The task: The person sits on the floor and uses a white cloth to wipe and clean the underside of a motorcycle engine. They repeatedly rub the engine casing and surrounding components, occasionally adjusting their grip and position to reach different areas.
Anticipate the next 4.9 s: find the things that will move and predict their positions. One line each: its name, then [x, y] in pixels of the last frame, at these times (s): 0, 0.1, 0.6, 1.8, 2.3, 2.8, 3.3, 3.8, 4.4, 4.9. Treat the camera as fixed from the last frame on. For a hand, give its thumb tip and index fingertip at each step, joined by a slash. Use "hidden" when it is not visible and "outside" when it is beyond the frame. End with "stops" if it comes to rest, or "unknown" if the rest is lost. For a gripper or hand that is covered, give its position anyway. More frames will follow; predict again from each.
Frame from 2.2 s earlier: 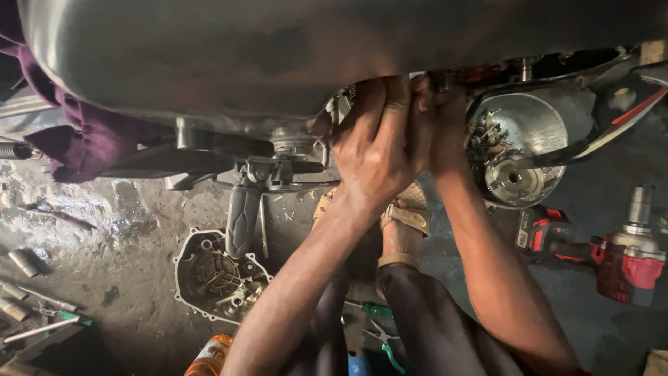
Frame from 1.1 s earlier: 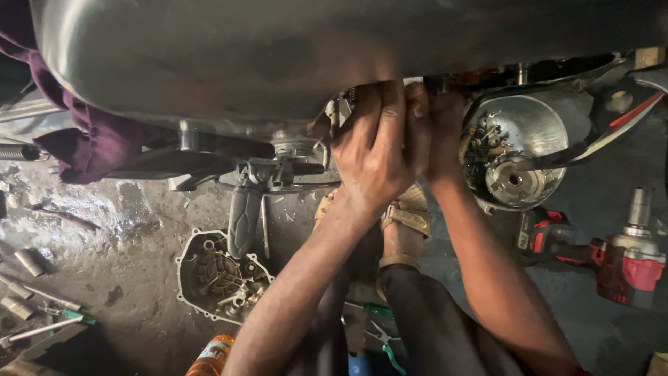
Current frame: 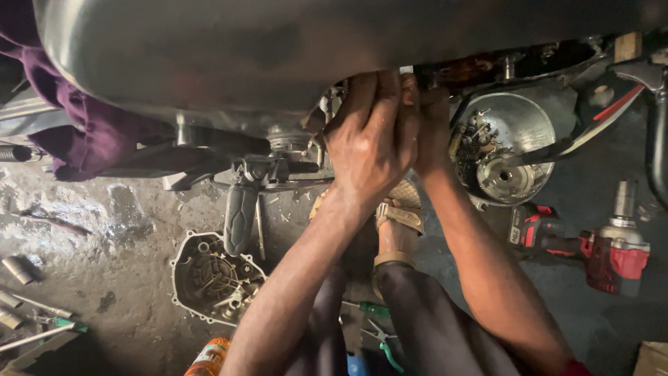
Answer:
white-handled scraper knife: [406, 70] [405, 70] [413, 72] [413, 78] [413, 83] [426, 95] [470, 100] [430, 93] [406, 92] [405, 86]
left hand: [402, 106]/[393, 68] [401, 105]/[392, 67] [410, 108]/[401, 69] [406, 113]/[402, 73] [408, 119]/[401, 77] [402, 124]/[417, 78] [422, 127]/[418, 87] [398, 116]/[390, 84] [385, 113]/[378, 78] [368, 127]/[385, 83]
right hand: [409, 82]/[401, 103] [408, 83]/[399, 103] [422, 83]/[411, 90] [404, 102]/[403, 117] [417, 103]/[405, 105] [392, 136]/[403, 106] [465, 118]/[491, 95] [420, 111]/[469, 64] [447, 81]/[439, 97] [471, 63]/[464, 73]

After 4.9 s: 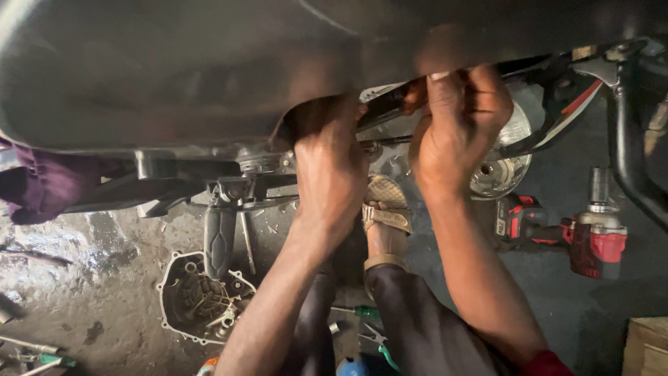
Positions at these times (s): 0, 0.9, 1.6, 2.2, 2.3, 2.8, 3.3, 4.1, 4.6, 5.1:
white-handled scraper knife: [376, 93] [368, 86] [359, 87] [350, 88] [354, 91] [360, 88] [352, 83] [357, 87] [360, 81] [355, 80]
left hand: [344, 136]/[356, 91] [347, 108]/[354, 88] [343, 111]/[346, 89] [346, 118]/[322, 68] [348, 124]/[330, 74] [348, 107]/[335, 76] [342, 113]/[318, 69] [347, 112]/[328, 75] [348, 107]/[331, 66] [348, 105]/[326, 69]
right hand: [436, 68]/[431, 77] [425, 46]/[420, 60] [423, 51]/[417, 76] [401, 62]/[404, 84] [399, 61]/[401, 85] [409, 56]/[414, 88] [395, 57]/[399, 89] [399, 60]/[391, 68] [404, 51]/[395, 71] [400, 56]/[397, 77]

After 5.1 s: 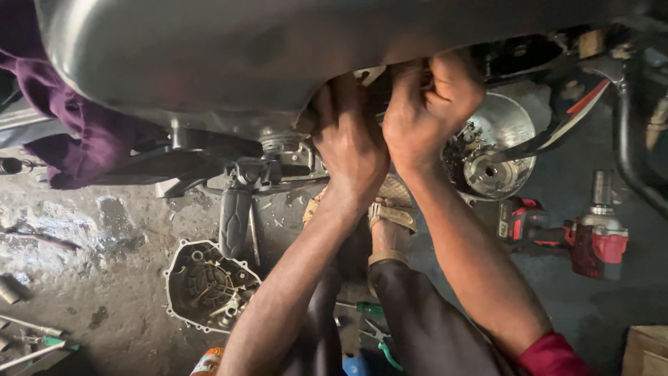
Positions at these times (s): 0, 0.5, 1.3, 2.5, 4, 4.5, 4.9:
white-handled scraper knife: [371, 74] [358, 82] [369, 75] [370, 81] [369, 80] [381, 82] [381, 77]
left hand: [362, 99]/[343, 62] [363, 106]/[338, 67] [359, 98]/[344, 62] [357, 98]/[345, 66] [362, 98]/[346, 67] [366, 101]/[356, 69] [364, 98]/[356, 65]
right hand: [416, 52]/[412, 72] [401, 64]/[389, 66] [410, 58]/[396, 61] [407, 63]/[402, 68] [429, 60]/[420, 72] [436, 53]/[432, 64] [437, 47]/[435, 72]

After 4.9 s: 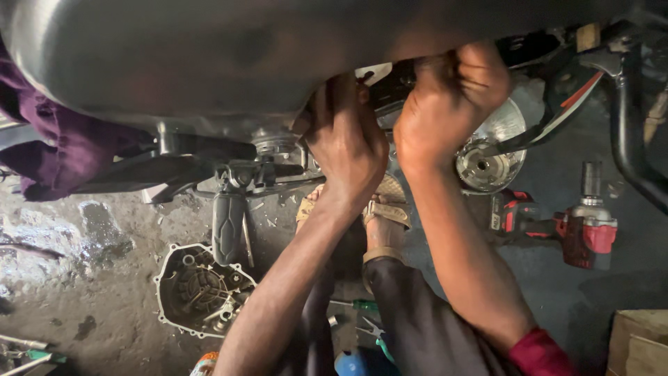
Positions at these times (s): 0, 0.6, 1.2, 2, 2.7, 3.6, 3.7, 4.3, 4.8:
white-handled scraper knife: [375, 73] [360, 80] [370, 75] [364, 73] [368, 79] [368, 84] [369, 83] [373, 78] [367, 81]
left hand: [358, 95]/[349, 61] [351, 99]/[339, 69] [357, 95]/[344, 61] [345, 100]/[332, 60] [356, 100]/[343, 68] [353, 104]/[347, 77] [353, 102]/[346, 75] [357, 101]/[347, 66] [352, 105]/[342, 72]
right hand: [432, 41]/[431, 67] [412, 59]/[419, 61] [424, 41]/[417, 62] [410, 41]/[405, 62] [424, 50]/[420, 72] [414, 52]/[411, 54] [415, 52]/[413, 56] [429, 44]/[422, 61] [416, 49]/[409, 58]

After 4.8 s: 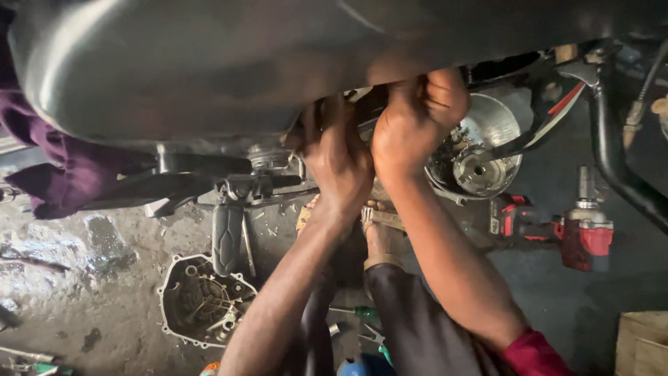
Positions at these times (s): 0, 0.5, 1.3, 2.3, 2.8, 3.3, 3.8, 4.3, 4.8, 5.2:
white-handled scraper knife: [359, 94] [362, 88] [348, 92] [347, 87] [353, 89] [340, 88] [367, 99] [446, 145] [510, 180] [507, 191]
left hand: [346, 116]/[335, 85] [348, 118]/[338, 82] [343, 114]/[329, 84] [344, 113]/[325, 78] [345, 113]/[333, 82] [344, 112]/[322, 77] [360, 117]/[349, 91] [425, 150]/[434, 115] [447, 172]/[430, 144] [446, 182]/[425, 157]
right hand: [404, 62]/[398, 71] [415, 59]/[410, 82] [397, 69]/[389, 74] [387, 71]/[377, 70] [394, 74]/[381, 71] [377, 71]/[368, 71] [399, 92]/[403, 98] [470, 149]/[466, 142] [593, 214]/[598, 196] [554, 210]/[572, 187]

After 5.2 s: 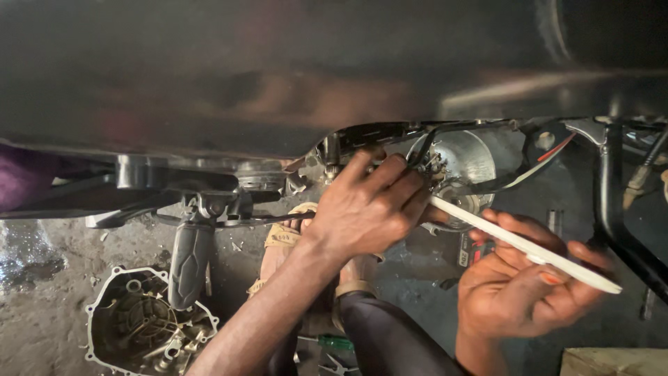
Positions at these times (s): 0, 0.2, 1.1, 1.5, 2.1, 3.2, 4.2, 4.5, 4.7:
white-handled scraper knife: [501, 234] [476, 231] [463, 229] [462, 230] [460, 171] [432, 110] stops
left hand: [437, 216]/[417, 188] [425, 219]/[423, 200] [424, 228]/[418, 214] [422, 229]/[415, 215] [424, 190]/[431, 139] [390, 170]/[410, 107] [390, 161]/[405, 108] [386, 166]/[407, 106] [382, 170]/[407, 110]
right hand: [554, 263]/[566, 238] [501, 239]/[504, 228] [463, 241]/[474, 216] [461, 239]/[470, 219] [454, 178]/[472, 147] [410, 113]/[453, 89] [412, 110]/[453, 83] [406, 119]/[447, 92] [403, 118]/[445, 93]

